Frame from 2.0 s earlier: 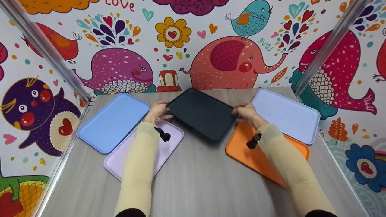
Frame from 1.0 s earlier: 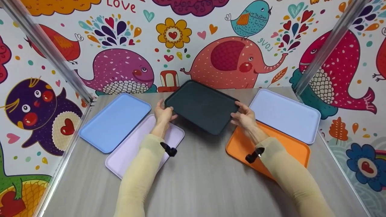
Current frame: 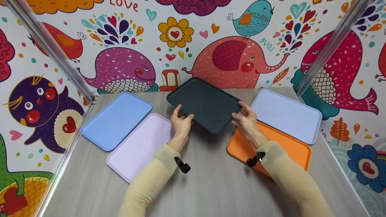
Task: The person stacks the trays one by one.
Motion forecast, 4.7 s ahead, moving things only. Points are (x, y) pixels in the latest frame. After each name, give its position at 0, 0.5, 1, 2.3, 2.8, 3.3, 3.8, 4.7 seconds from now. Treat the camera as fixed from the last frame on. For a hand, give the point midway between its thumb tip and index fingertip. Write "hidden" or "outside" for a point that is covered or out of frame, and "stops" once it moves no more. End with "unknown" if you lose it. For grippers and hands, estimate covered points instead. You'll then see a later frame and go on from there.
black tray: (204, 105) (202, 106) (205, 112) (204, 107) (209, 110) (207, 113) stops
left hand: (186, 113) (182, 113) (181, 115) (180, 106) (186, 108) (183, 112) stops
right hand: (236, 111) (238, 109) (232, 103) (227, 106) (231, 110) (227, 114) stops

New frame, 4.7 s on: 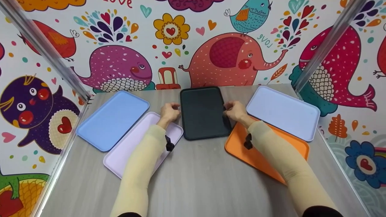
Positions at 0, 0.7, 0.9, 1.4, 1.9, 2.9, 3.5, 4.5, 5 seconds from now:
pale lilac tray: (143, 149) (143, 149) (143, 149) (143, 149) (143, 149) (143, 149) (139, 143) (134, 121) (136, 113)
left hand: (179, 111) (152, 116) (143, 122) (118, 139) unknown
right hand: (224, 113) (199, 113) (189, 116) (176, 119) (168, 123) (168, 127) (169, 124) (171, 111) (161, 115)

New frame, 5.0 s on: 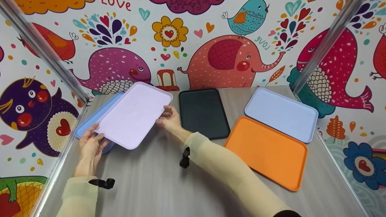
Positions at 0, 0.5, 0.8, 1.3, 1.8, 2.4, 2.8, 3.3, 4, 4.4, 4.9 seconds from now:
pale lilac tray: (134, 115) (139, 115) (141, 115) (141, 116) (148, 118) (158, 116) (170, 116) (185, 113) (201, 111) (202, 111) (203, 113)
left hand: (102, 131) (108, 131) (108, 129) (114, 118) (124, 118) (135, 117) (146, 117) (161, 115) (178, 114) (180, 114) (182, 116)
right hand: (159, 117) (161, 117) (163, 116) (165, 114) (172, 111) (181, 109) (191, 108) (205, 107) (220, 107) (221, 107) (223, 109)

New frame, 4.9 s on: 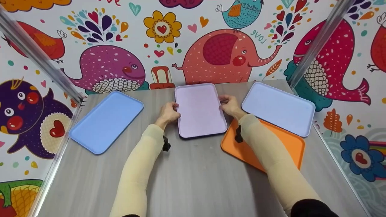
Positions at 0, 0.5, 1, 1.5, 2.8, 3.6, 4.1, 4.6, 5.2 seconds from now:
pale lilac tray: (200, 110) (199, 113) (191, 116) stops
orange tray: (263, 146) (263, 146) (263, 146) (263, 146) (263, 146) (264, 147) (265, 147) (265, 143) (264, 134)
left hand: (178, 113) (178, 114) (178, 113) (199, 111) (232, 127) (233, 132) (233, 129) (233, 125) (229, 117)
right hand: (219, 105) (220, 108) (221, 111) (233, 115) (298, 146) (301, 151) (303, 152) (301, 148) (299, 135)

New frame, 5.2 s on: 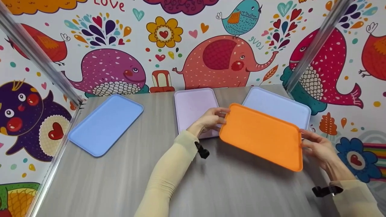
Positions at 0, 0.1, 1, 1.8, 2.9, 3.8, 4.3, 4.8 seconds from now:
orange tray: (262, 136) (262, 135) (257, 112) (252, 106) (236, 113) (215, 110) (203, 113) (199, 111)
left hand: (229, 119) (228, 118) (219, 110) (218, 109) (209, 101) (192, 110) (181, 116) (177, 115)
right hand: (296, 137) (296, 136) (294, 123) (259, 124) (260, 119) (237, 110) (223, 111) (217, 110)

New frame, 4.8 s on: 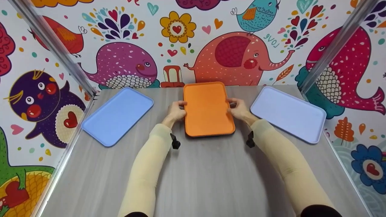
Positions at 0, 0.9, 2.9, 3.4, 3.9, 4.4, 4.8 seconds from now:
left hand: (186, 111) (186, 112) (83, 133) (86, 131) stops
right hand: (227, 108) (226, 108) (157, 103) (151, 104) (149, 104) stops

